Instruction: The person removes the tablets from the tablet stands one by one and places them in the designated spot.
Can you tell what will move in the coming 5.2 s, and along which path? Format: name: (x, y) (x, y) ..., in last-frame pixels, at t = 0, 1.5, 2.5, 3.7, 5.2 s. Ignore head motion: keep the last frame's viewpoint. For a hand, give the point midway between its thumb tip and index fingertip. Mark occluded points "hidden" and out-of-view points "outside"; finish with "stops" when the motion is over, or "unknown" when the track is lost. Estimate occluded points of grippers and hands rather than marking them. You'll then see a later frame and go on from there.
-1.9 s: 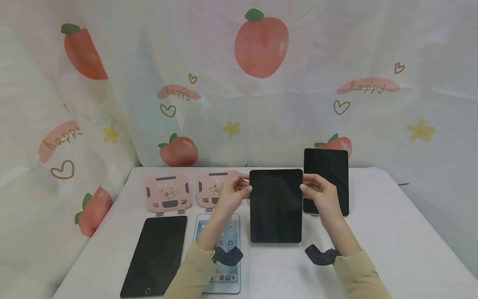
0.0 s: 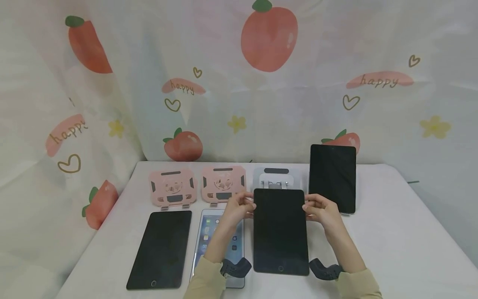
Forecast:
black tablet: (281, 230) (280, 246) (280, 248) stops
left hand: (263, 200) (264, 215) (262, 215) (271, 214) (303, 197)
right hand: (311, 202) (309, 218) (307, 217) (311, 212) (362, 184)

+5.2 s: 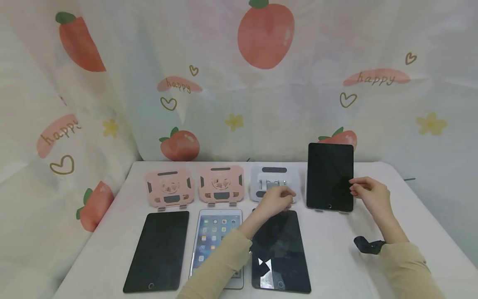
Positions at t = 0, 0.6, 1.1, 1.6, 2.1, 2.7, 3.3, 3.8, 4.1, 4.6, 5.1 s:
black tablet: (330, 177) (330, 177) (330, 177) (330, 177) (330, 177) (330, 177) (331, 177) (332, 177) (334, 178) (338, 180) (340, 183)
left hand: (302, 196) (304, 174) (308, 162) (313, 154) (313, 152) (316, 153) (317, 153) (320, 153) (322, 155) (326, 157) (326, 161)
right hand: (360, 182) (367, 171) (365, 163) (362, 158) (361, 154) (360, 155) (361, 155) (364, 156) (368, 158) (372, 159) (374, 161)

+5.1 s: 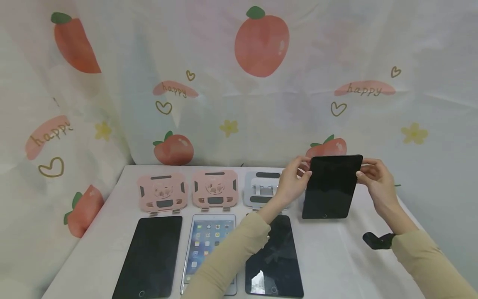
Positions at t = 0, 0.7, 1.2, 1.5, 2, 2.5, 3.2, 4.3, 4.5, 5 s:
black tablet: (332, 188) (336, 198) (342, 211) (342, 219) (344, 232) (344, 241) (344, 250) (343, 254) stops
left hand: (319, 166) (321, 176) (324, 187) (323, 193) (322, 205) (320, 212) (319, 219) (317, 224) stops
right hand: (363, 167) (369, 174) (373, 185) (373, 191) (369, 201) (364, 209) (363, 218) (362, 223) stops

